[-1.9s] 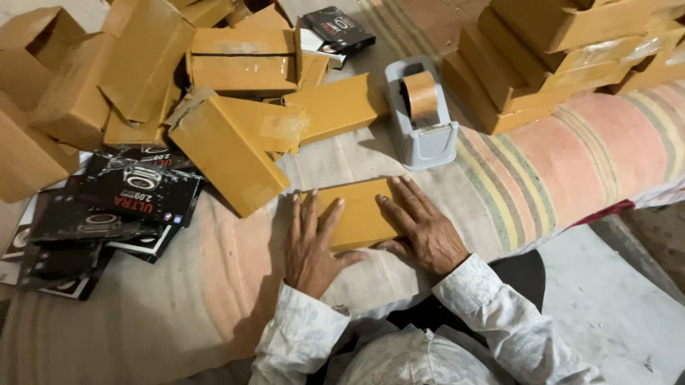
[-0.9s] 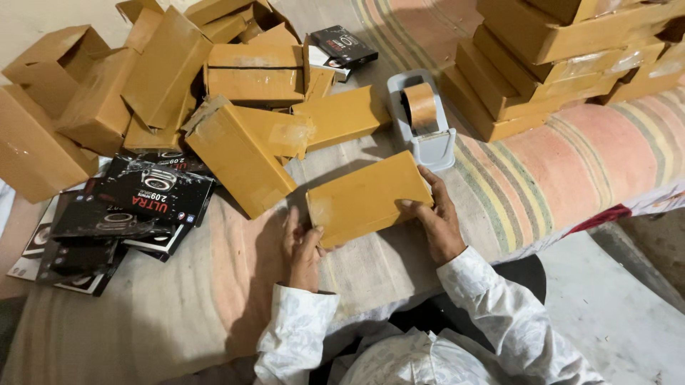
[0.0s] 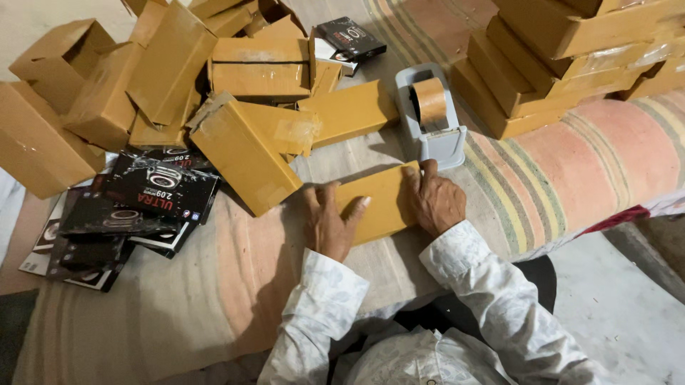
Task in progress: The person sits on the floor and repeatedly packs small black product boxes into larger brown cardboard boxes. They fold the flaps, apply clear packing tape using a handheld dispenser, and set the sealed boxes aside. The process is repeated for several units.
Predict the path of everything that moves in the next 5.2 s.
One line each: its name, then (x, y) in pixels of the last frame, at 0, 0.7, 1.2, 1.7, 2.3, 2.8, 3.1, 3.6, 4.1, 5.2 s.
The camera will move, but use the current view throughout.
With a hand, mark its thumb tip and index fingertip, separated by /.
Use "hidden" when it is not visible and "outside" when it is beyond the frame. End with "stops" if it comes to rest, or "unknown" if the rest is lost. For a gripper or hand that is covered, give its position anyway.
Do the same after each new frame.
sealed brown cardboard box: (372, 204) (372, 203) (365, 212) (370, 201) (367, 212) (366, 204) (363, 204) (362, 197) (361, 180) (391, 225)
left hand: (370, 202)/(336, 182) (365, 195)/(358, 186) (376, 218)/(359, 186) (360, 215)/(342, 191) (344, 198)/(337, 195) (357, 219)/(334, 189) (358, 218)/(334, 191) (364, 226)/(343, 188) (352, 173)/(326, 153) (307, 230)/(311, 205)
right hand: (399, 176)/(426, 170) (373, 192)/(381, 180) (378, 215)/(374, 181) (398, 209)/(399, 177) (387, 186)/(391, 173) (398, 196)/(396, 164) (366, 206)/(385, 168) (384, 218)/(379, 178) (360, 173)/(385, 137) (428, 267)/(415, 208)

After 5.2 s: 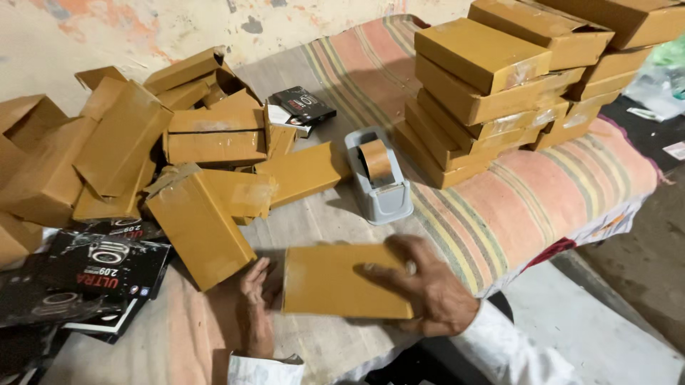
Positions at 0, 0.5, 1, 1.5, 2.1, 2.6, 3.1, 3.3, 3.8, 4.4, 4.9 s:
sealed brown cardboard box: (348, 280) outside hidden hidden hidden hidden hidden hidden hidden hidden hidden
brown cardboard box with end flap: (200, 228) (200, 228) (200, 228) (256, 227) (309, 288) (305, 284) (282, 294) (291, 283) (298, 285) (312, 294) (311, 332)
black smartwatch box: (107, 266) (107, 266) (107, 266) (107, 266) (107, 266) (108, 281) (318, 258) (320, 235) stops
left hand: (265, 292)/(270, 265) (296, 290)/(289, 282) (269, 283)/(236, 273) (266, 285)/(208, 238) (300, 304)/(270, 265) (190, 279)/(170, 258) (367, 289)/(334, 253) (340, 286)/(296, 239) (325, 327)/(279, 252) (326, 278)/(302, 236) (288, 286)/(295, 282)
right hand: (388, 319)/(368, 262) (522, 52)/(567, 11) unknown

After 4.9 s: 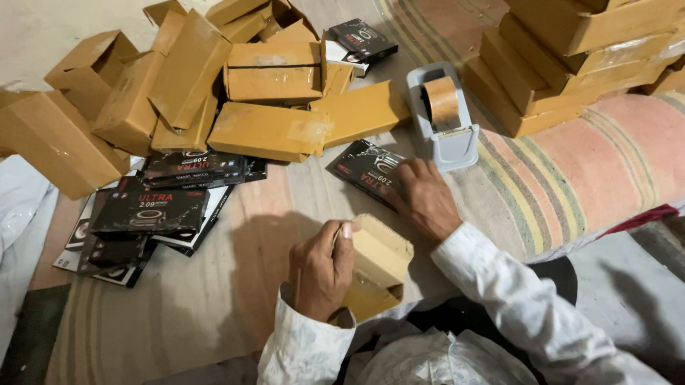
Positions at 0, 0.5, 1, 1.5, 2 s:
brown cardboard box with end flap: (364, 273) (307, 254) (302, 264) (281, 251) (289, 246)
black smartwatch box: (378, 173) (374, 171) (289, 173) (243, 260) (212, 237)
left hand: (346, 224)/(353, 222) (264, 243)/(276, 224) (247, 240)/(268, 220) (224, 249)/(246, 228) (253, 254)/(261, 233)
right hand: (388, 188)/(402, 175) (400, 168)/(406, 160) (358, 187)/(369, 151) (305, 260)/(309, 184) (318, 230)/(317, 213)

